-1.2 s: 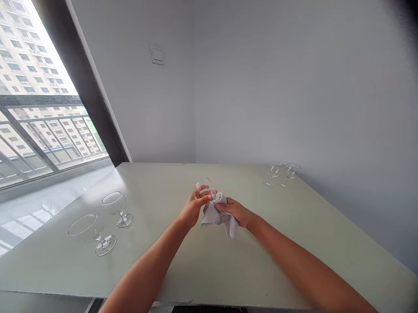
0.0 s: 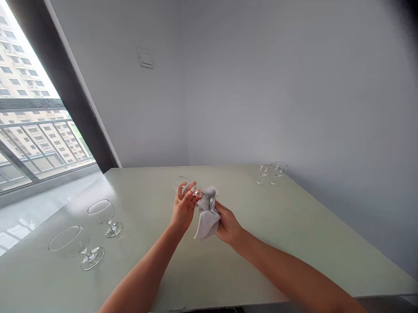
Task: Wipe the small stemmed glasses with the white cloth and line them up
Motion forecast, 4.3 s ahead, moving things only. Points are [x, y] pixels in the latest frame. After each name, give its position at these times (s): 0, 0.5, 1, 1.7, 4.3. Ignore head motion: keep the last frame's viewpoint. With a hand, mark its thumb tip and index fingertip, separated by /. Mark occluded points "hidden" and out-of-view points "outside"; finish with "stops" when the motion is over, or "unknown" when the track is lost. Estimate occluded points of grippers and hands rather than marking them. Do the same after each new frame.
white cloth: [207, 214] [223, 254] [223, 254] [223, 254] [220, 211]
small clear stemmed glass: [187, 189] [193, 194] [244, 176] [248, 174] [247, 173]
small clear stemmed glass: [104, 217] [104, 217] [104, 217] [104, 217] [192, 195]
left hand: [192, 190]/[188, 185] [202, 196]/[189, 185] [212, 211]/[207, 200] [211, 214]/[210, 204] [194, 202]/[185, 191]
right hand: [212, 198]/[202, 203] [209, 207]/[210, 200] [237, 184]/[239, 183] [244, 180]/[247, 179] [226, 189]/[227, 194]

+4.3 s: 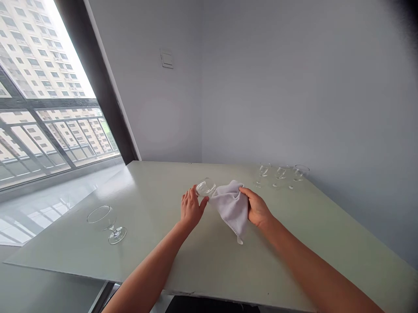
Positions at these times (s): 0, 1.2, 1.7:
white cloth: [232, 207] [215, 195] [223, 207]
small clear stemmed glass: [204, 189] [207, 196] [217, 198]
left hand: [206, 196]/[198, 185] [212, 204]/[207, 189] [216, 205]/[216, 190]
right hand: [239, 187]/[240, 192] [216, 204]/[211, 200] [223, 204]/[219, 203]

